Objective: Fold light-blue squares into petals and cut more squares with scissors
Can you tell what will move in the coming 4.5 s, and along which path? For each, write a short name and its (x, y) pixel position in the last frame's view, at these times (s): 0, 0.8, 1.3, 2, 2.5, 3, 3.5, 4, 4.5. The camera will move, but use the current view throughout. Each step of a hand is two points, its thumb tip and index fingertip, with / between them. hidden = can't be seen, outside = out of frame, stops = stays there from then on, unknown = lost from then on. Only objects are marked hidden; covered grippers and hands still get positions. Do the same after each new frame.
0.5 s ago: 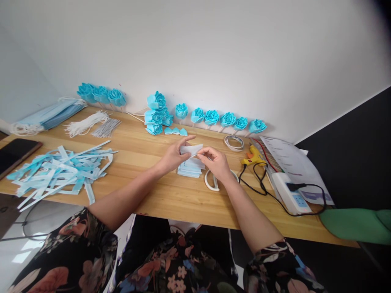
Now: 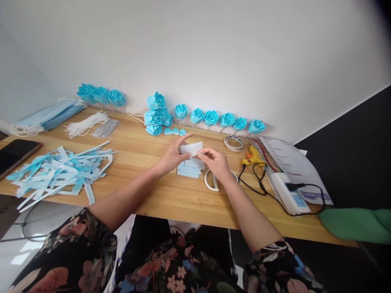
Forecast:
light-blue fabric square: (191, 149) (194, 148) (201, 146) (194, 145) (192, 149) (193, 146) (196, 152) (193, 146) (194, 145)
left hand: (191, 156)/(193, 134) (193, 153)/(190, 132) (197, 150)/(199, 148) (192, 145)/(190, 152) (194, 148)/(193, 153) (193, 147)/(194, 146) (198, 152)/(198, 149) (194, 147)/(197, 143) (195, 149)/(196, 148)
right hand: (198, 155)/(198, 155) (199, 154)/(202, 137) (198, 155)/(205, 135) (204, 155)/(198, 140) (198, 156)/(191, 156) (197, 156)/(192, 155) (203, 151)/(203, 139) (199, 156)/(191, 150) (197, 155)/(194, 155)

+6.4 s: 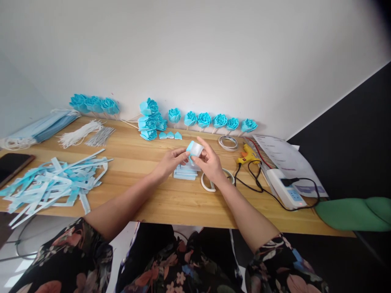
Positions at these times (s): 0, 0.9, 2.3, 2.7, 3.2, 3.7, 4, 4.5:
light-blue fabric square: (194, 150) (196, 158) (189, 159) (193, 158) (195, 152) stops
left hand: (192, 153)/(192, 153) (194, 158)/(189, 169) (189, 154)/(185, 163) (190, 154)/(189, 157) (191, 158)/(188, 161) (191, 156)/(187, 164) stops
right hand: (192, 157)/(196, 138) (193, 156)/(193, 154) (192, 157)/(192, 162) (190, 159)/(191, 164) (196, 153)/(197, 159) (199, 150)/(198, 160) (193, 157)/(190, 153) (193, 155)/(194, 158)

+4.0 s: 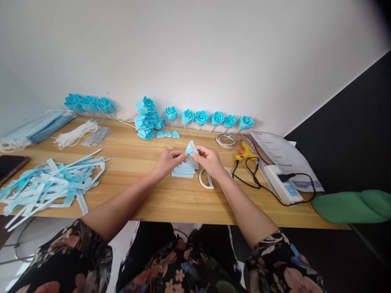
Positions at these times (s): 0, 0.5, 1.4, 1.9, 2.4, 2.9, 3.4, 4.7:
light-blue fabric square: (191, 149) (191, 151) (191, 152) (191, 152) (187, 149) (187, 150) (187, 149) (189, 158)
right hand: (191, 155)/(188, 151) (191, 153)/(192, 156) (190, 153)/(194, 158) (191, 152)/(191, 154) (192, 155)/(188, 152) (190, 156)/(190, 157) (190, 156)/(192, 155) (191, 155)/(188, 155)

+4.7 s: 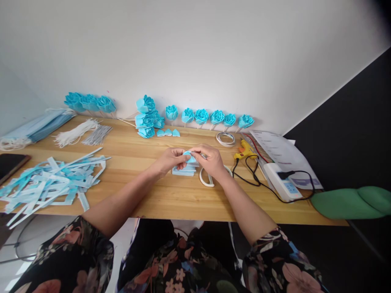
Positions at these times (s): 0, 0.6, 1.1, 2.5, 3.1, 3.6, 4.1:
right hand: (192, 153)/(188, 153) (194, 152)/(187, 154) (195, 150)/(187, 148) (192, 152)/(188, 145) (191, 153)/(186, 145) (195, 148)/(191, 145) (192, 152)/(194, 154)

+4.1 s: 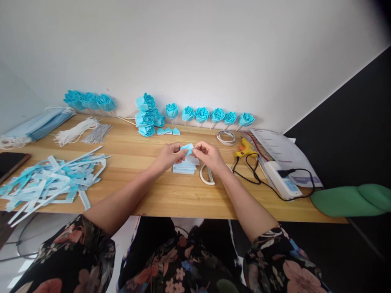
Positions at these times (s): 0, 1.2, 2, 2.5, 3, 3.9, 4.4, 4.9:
right hand: (193, 150)/(194, 153) (199, 147)/(195, 138) (202, 153)/(199, 152) (206, 147)/(204, 149) (197, 150)/(191, 149) (194, 152)/(189, 150) (193, 153)/(187, 152) (193, 152)/(186, 151)

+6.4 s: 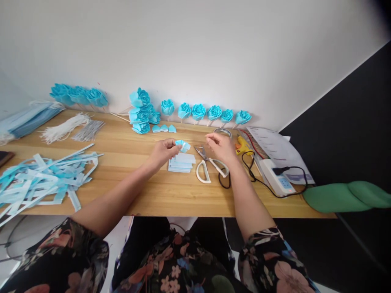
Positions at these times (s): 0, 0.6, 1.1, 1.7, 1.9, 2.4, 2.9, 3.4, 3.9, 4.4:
right hand: (207, 140)/(203, 138) (200, 150)/(199, 152) (203, 144)/(201, 145) (193, 147)/(189, 147) (192, 147)/(189, 148) (190, 149)/(187, 150) (189, 149)/(185, 145) (187, 149)/(186, 135) (189, 147)/(186, 136) (195, 144)/(192, 135)

